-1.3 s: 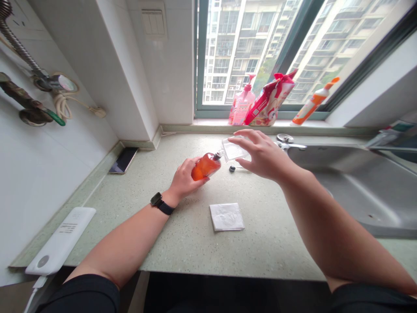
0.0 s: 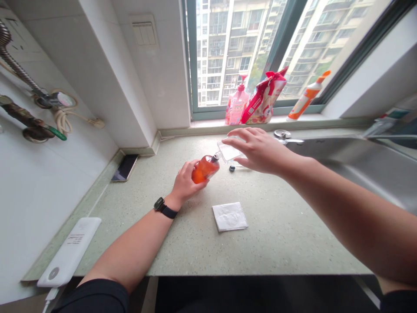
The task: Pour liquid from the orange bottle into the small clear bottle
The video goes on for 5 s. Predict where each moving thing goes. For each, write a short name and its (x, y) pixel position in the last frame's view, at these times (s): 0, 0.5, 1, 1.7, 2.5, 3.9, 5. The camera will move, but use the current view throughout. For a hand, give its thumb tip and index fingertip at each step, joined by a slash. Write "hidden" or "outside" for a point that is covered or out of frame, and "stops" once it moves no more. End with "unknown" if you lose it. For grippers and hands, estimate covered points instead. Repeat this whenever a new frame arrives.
small clear square bottle: (230, 150) (229, 150) (229, 149) (227, 148) (224, 148) (215, 147) (214, 147)
right hand: (235, 156)/(222, 144) (234, 156)/(221, 144) (234, 155)/(220, 144) (232, 154)/(218, 143) (230, 153)/(216, 142) (222, 149)/(208, 144) (222, 149)/(206, 144)

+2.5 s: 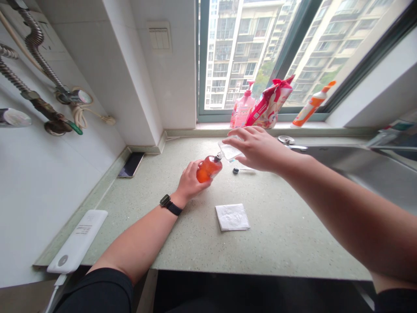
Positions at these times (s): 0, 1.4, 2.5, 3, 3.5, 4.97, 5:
small clear square bottle: (231, 150) (222, 148) (221, 148) (221, 148) (219, 148) (239, 143) (240, 143)
right hand: (236, 155)/(223, 144) (229, 151)/(215, 145) (229, 151)/(214, 145) (229, 150)/(214, 146) (228, 149)/(208, 145) (235, 153)/(243, 131) (236, 152)/(245, 130)

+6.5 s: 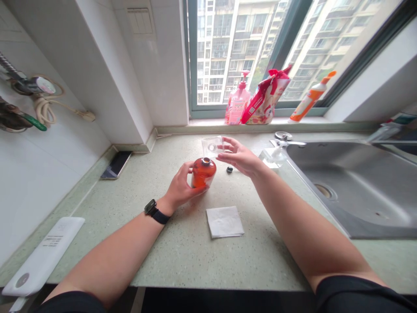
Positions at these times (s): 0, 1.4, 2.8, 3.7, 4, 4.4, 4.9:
right hand: (217, 155)/(219, 139) (214, 157)/(219, 128) (216, 154)/(217, 129) (216, 154)/(216, 130) (217, 154)/(216, 129) (217, 155)/(214, 129) (217, 155)/(212, 130)

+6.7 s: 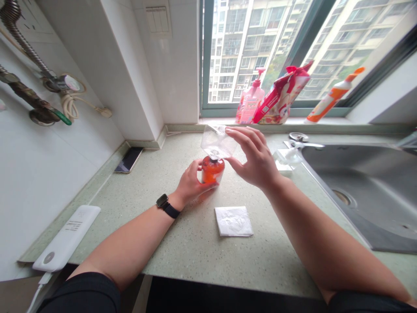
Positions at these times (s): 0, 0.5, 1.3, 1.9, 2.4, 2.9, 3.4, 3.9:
small clear square bottle: (218, 142) (221, 140) (227, 142) (228, 163) (231, 166) (223, 175) stops
orange bottle: (212, 171) (211, 169) (208, 167) (192, 157) (200, 157) stops
left hand: (219, 186)/(208, 163) (218, 183)/(207, 162) (215, 179)/(203, 159) (199, 165)/(187, 153) (209, 175)/(197, 153) (221, 189)/(213, 163) stops
right hand: (229, 153)/(224, 130) (226, 154)/(229, 125) (223, 157)/(235, 128) (230, 168)/(232, 157) (237, 169)/(231, 161) (230, 186)/(225, 165) (255, 166)/(255, 161) (256, 168)/(254, 165)

